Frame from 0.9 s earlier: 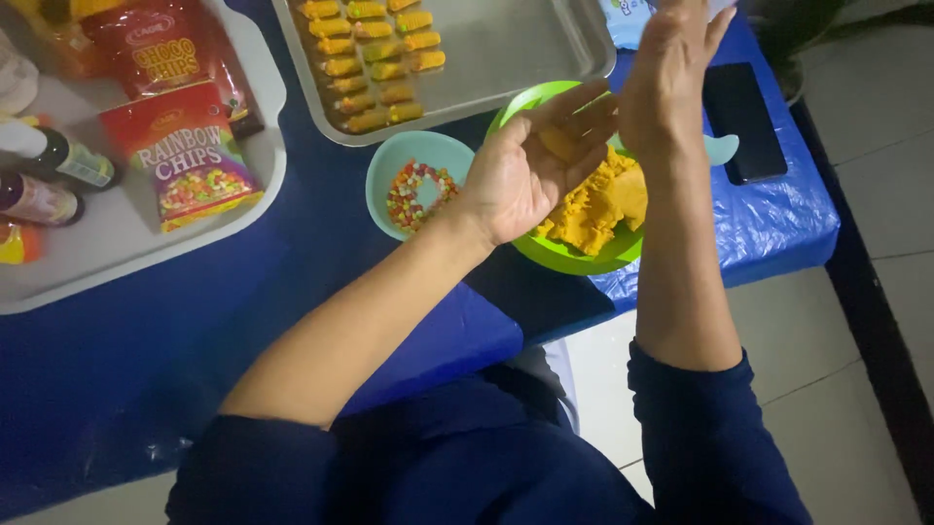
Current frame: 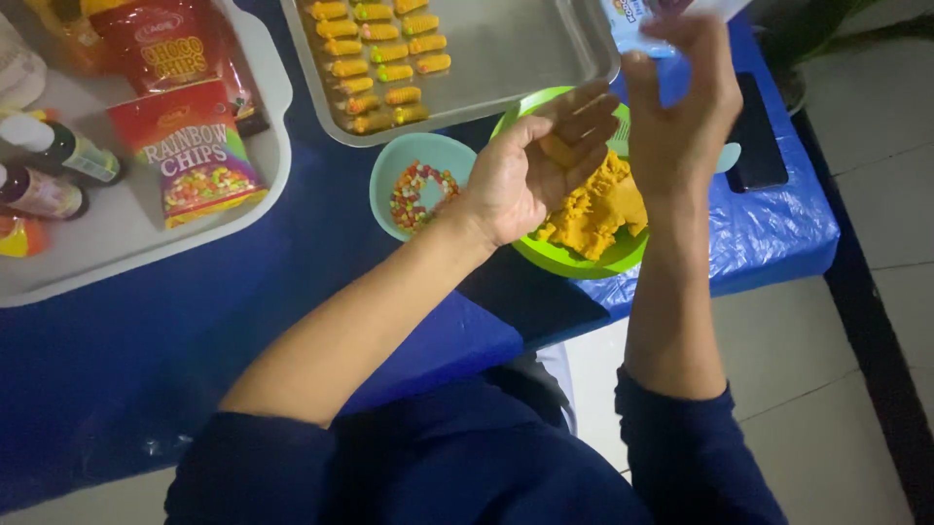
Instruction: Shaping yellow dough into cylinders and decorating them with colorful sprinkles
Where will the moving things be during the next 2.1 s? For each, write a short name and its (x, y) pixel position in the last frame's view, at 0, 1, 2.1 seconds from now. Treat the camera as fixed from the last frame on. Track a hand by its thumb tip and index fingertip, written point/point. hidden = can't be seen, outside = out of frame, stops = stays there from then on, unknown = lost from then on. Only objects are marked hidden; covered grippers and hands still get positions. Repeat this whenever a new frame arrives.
small yellow dough piece: (556, 149) (618, 86) (560, 104)
light blue plastic comb: (625, 139) (625, 139) (563, 154)
left hand: (557, 112)/(597, 87) (508, 90)/(504, 64) (522, 112)/(561, 96)
right hand: (642, 50)/(648, 36) (616, 88)/(628, 81) (593, 125)/(589, 119)

